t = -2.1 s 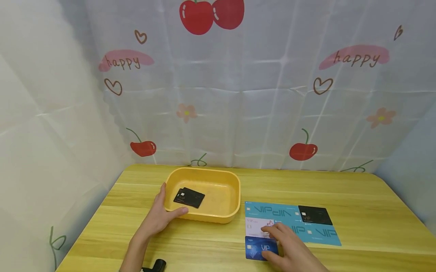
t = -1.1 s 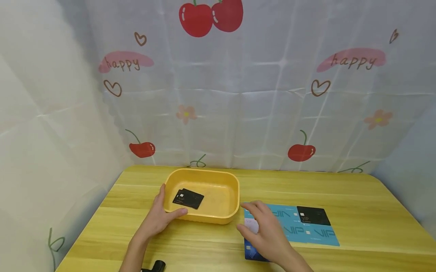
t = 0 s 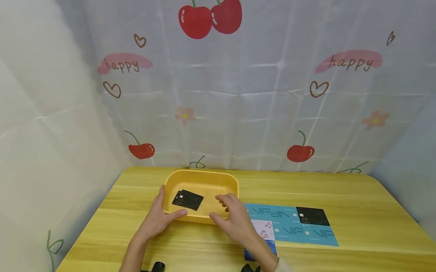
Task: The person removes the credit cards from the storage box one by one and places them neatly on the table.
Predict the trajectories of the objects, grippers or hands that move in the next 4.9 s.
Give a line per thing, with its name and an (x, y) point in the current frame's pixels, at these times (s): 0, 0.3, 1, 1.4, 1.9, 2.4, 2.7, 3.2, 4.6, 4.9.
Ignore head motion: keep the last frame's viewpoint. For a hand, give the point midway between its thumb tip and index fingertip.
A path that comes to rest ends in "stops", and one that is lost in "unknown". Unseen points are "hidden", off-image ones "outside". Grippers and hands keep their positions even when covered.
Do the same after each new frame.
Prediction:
right hand: (214, 206) (209, 205) (196, 198) (191, 196) stops

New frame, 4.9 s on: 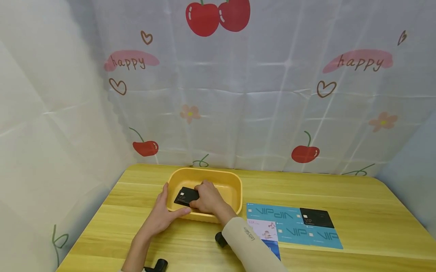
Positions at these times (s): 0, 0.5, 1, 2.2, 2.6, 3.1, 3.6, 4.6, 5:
black VIP card: (191, 196) (190, 194) (195, 194) (207, 199) (212, 202) (214, 208) (218, 212) (231, 227) (240, 234)
right hand: (194, 198) (194, 196) (199, 195) (210, 201) (214, 204) (217, 210) (221, 214) (233, 228) (239, 237)

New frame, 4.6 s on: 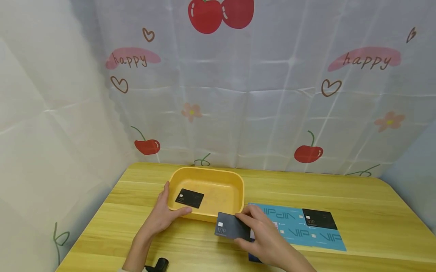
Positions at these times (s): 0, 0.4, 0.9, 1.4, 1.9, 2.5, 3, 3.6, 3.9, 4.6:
black VIP card: (233, 227) (242, 235) (259, 243) (272, 253) (281, 258) (298, 260) (301, 260) (301, 260) (300, 259) (299, 257)
right hand: (234, 228) (241, 237) (257, 244) (272, 253) (279, 257) (294, 263) (298, 261) stops

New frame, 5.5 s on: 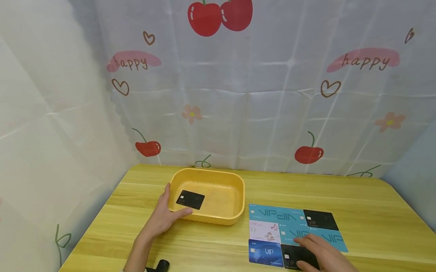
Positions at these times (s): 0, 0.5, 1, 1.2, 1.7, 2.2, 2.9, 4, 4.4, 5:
right hand: (293, 253) (291, 245) (280, 234) (274, 232) (263, 221) (249, 214) (227, 205) (210, 197) (202, 195) (189, 199)

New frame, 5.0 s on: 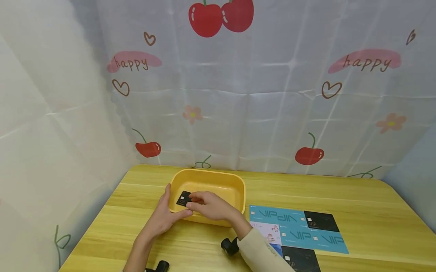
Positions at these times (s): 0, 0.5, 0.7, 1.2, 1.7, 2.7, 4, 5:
black VIP card: (189, 199) (189, 199) (192, 199) (192, 199) (193, 195) (192, 197) (194, 197) (207, 196)
right hand: (189, 200) (191, 200) (194, 199) (192, 197) (192, 199) (196, 198) (198, 199) (210, 197)

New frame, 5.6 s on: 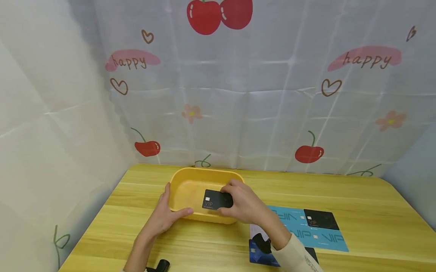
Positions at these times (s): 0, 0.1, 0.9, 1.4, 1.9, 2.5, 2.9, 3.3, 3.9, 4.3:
black VIP card: (217, 200) (220, 202) (245, 220) (261, 231) (278, 239) (296, 248) (304, 256) (319, 259) (331, 263) (334, 264)
right hand: (220, 202) (223, 205) (244, 223) (259, 234) (275, 241) (295, 249) (304, 256) (320, 259) (333, 264) (337, 266)

